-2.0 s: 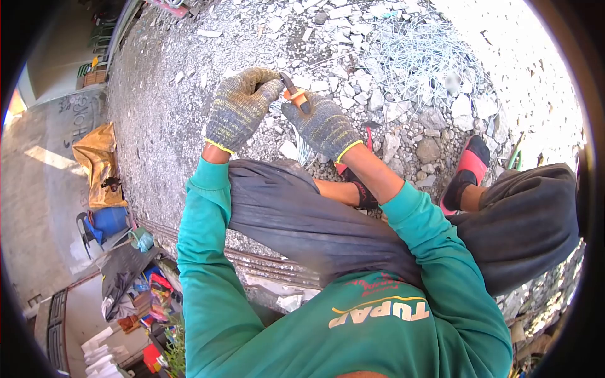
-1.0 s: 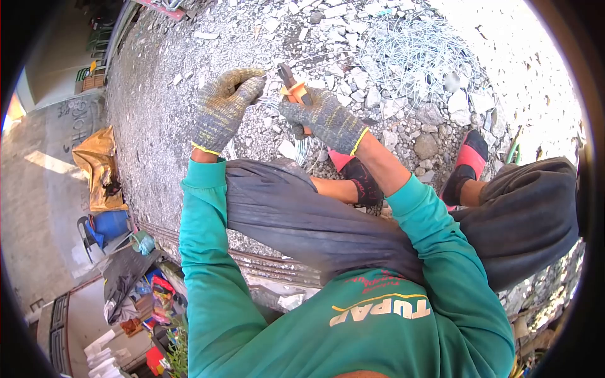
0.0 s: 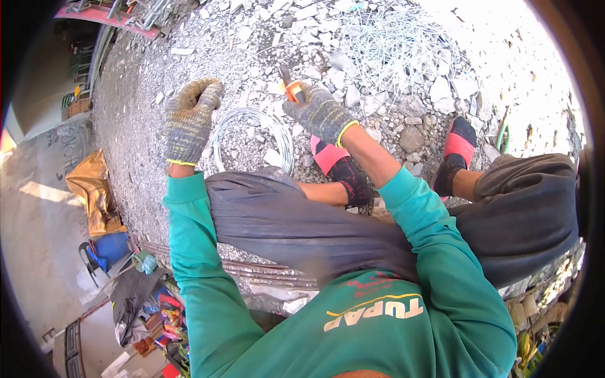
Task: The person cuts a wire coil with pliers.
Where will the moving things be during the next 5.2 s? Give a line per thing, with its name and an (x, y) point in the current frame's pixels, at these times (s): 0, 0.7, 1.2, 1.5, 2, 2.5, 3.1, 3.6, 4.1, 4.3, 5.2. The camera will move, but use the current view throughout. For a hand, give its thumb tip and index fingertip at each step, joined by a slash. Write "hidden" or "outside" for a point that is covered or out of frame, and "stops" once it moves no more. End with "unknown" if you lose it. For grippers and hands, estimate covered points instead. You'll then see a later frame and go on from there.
orange-handled cutting pliers: (292, 90) (264, 102) (298, 79) (268, 109) (263, 107) (265, 105) (281, 90) (371, 28) (283, 94) (283, 91) (259, 95)
thin silver wire strand: (222, 84) (239, 89) (217, 92) (231, 90) (246, 92) (245, 83) hidden hidden (264, 107) (268, 111) (229, 87)
left hand: (219, 86)/(217, 83) (228, 97)/(232, 91) (210, 99)/(212, 94) (227, 98)/(226, 93) (243, 100)/(243, 92) (240, 93)/(239, 88) (236, 95)/(235, 90) (184, 92)/(187, 84) (267, 117)/(269, 117) (266, 119)/(268, 118) (220, 99)/(223, 89)
right hand: (288, 108)/(293, 97) (251, 120)/(255, 115) (289, 82)/(278, 87) (264, 123)/(267, 108) (254, 121)/(264, 116) (258, 124)/(264, 113) (285, 102)/(289, 98) (368, 37)/(372, 38) (266, 109)/(270, 109) (271, 107)/(275, 104) (261, 108)/(265, 95)

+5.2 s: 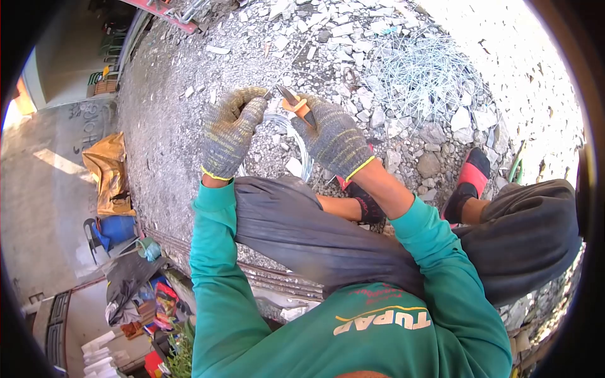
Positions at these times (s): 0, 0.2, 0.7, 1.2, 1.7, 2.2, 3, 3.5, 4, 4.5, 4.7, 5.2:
orange-handled cutting pliers: (297, 106) (296, 105) (295, 119) (333, 91) (295, 118) (304, 118) (306, 114) (383, 67) (318, 102) (295, 113) (296, 116) (337, 82)
thin silver wire strand: (270, 94) (268, 95) (269, 107) (252, 105) (276, 99) (289, 107) (279, 99) (259, 98) (265, 87) (276, 94) (274, 95) (250, 102)
left hand: (261, 104)/(265, 95) (262, 105)/(265, 94) (260, 118)/(263, 108) (243, 114)/(245, 109) (271, 110)/(270, 103) (286, 115)/(285, 106) (268, 110)/(269, 99) (250, 108)/(248, 101) (256, 92)/(256, 86) (270, 101)/(273, 96) (263, 103)/(268, 98) (242, 109)/(247, 105)
right hand: (298, 118)/(302, 106) (297, 118)/(300, 98) (283, 133)/(286, 123) (329, 90)/(312, 101) (298, 137)/(301, 121) (295, 133)/(300, 127) (302, 130)/(299, 128) (371, 77)/(379, 80) (313, 121)/(321, 110) (294, 131)/(296, 105) (296, 133)/(301, 126) (337, 81)/(316, 92)

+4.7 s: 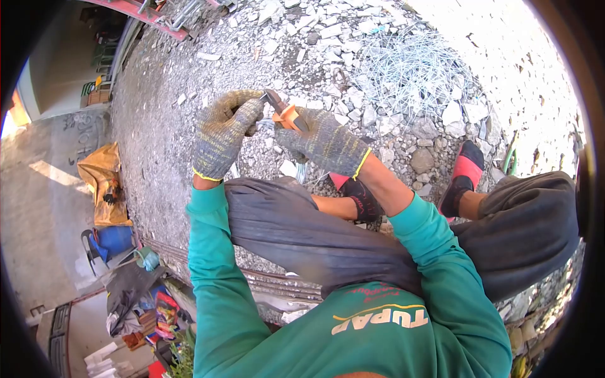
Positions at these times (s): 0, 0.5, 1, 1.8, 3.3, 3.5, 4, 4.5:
orange-handled cutting pliers: (286, 115) (325, 79) (291, 112) (295, 115) (363, 70) (396, 67) (287, 114) (286, 117)
thin silver wire strand: (264, 96) (241, 104) (269, 96) (280, 107) (235, 102) (238, 98) (273, 89) (267, 98)
left hand: (253, 104)/(258, 99) (233, 112)/(238, 108) (263, 105)/(264, 99) (272, 115)/(274, 104) (228, 102)/(229, 100) (232, 102)/(233, 99) (267, 94)/(268, 89) (259, 106)/(261, 100)
right hand: (287, 133)/(291, 125) (325, 78)/(305, 90) (290, 129)/(291, 112) (287, 129)/(291, 121) (360, 77)/(365, 76) (394, 78)/(396, 72) (283, 131)/(289, 117) (279, 140)/(281, 131)

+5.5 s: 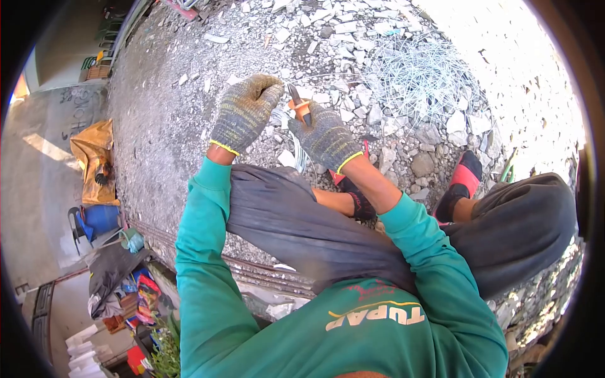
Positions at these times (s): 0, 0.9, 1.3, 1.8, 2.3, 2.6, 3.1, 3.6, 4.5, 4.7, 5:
orange-handled cutting pliers: (300, 107) (303, 104) (310, 107) (307, 103) (336, 84) (413, 67) (368, 138) (390, 156) stops
thin silver wire strand: (285, 84) (292, 88) (299, 91) (291, 84) (284, 83) (205, 71) (214, 118) (230, 110) hidden hidden hidden
left hand: (278, 88)/(279, 84) (285, 95)/(284, 88) (294, 96)/(292, 89) (283, 89)/(283, 83) (278, 90)/(277, 83) (205, 76)/(205, 70) (197, 93)/(204, 91) (223, 84)/(229, 80) (209, 95)/(216, 88) (208, 95)/(216, 89) (217, 94)/(223, 88)
right hand: (294, 125)/(300, 111) (293, 119)/(300, 114) (294, 118)/(301, 111) (295, 116)/(303, 108) (322, 91)/(334, 89) (399, 76)/(407, 78) (367, 143)/(372, 141) (270, 352)/(249, 351) (285, 337)/(270, 319) (277, 317)/(265, 300) (269, 277)/(257, 263)

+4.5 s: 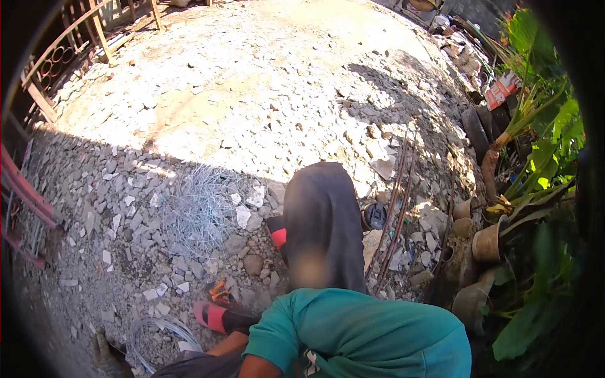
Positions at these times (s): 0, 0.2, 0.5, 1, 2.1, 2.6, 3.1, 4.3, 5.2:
orange-handled cutting pliers: (218, 291) (218, 291) (218, 291) (218, 291) hidden (182, 284) (131, 291) (111, 259) (128, 300)
thin silver wire strand: hidden hidden hidden hidden (114, 311) (110, 305) (110, 292) (109, 290) (120, 295)
left hand: (98, 337)/(98, 330) (97, 337)/(98, 331) (101, 334)/(101, 328) (106, 325)/(104, 314) (116, 319)/(112, 314) (112, 313)/(108, 307) (108, 299)/(106, 294) (103, 296)/(106, 294) (118, 299)/(121, 298)
right hand: outside outside outside outside (197, 295)/(199, 288) (197, 286)/(197, 279) (144, 303)/(146, 305) (143, 247)/(133, 265) (147, 311)/(143, 299)

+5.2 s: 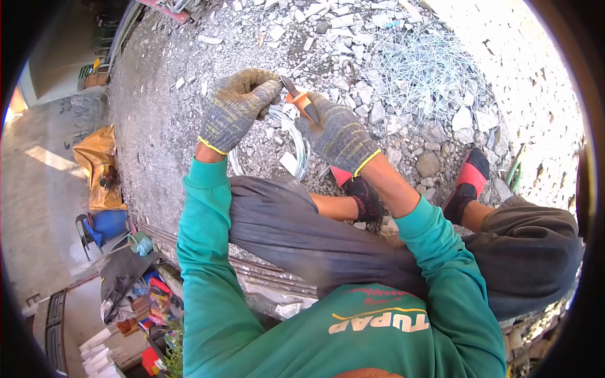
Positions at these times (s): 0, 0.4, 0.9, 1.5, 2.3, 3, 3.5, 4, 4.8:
orange-handled cutting pliers: (300, 100) (303, 98) (301, 100) (313, 98) (354, 71) (358, 76) (300, 97) (299, 101) (337, 89)
thin silver wire strand: (282, 80) (281, 82) (285, 81) (299, 85) (253, 79) (270, 72) (285, 76) (279, 83) (262, 78)
left hand: (275, 84)/(279, 85) (272, 88)/(275, 81) (280, 87)/(280, 85) (295, 91)/(295, 86) (241, 82)/(247, 80) (262, 72)/(262, 72) (279, 80)/(280, 81) (271, 86)/(272, 85) (256, 83)/(254, 82)
right hand: (302, 121)/(308, 103) (297, 117)/(302, 105) (300, 119)/(304, 107) (308, 115)/(315, 110) (357, 77)/(331, 76) (351, 93)/(355, 91) (297, 116)/(299, 98) (294, 121)/(304, 116) (332, 105)/(335, 98)

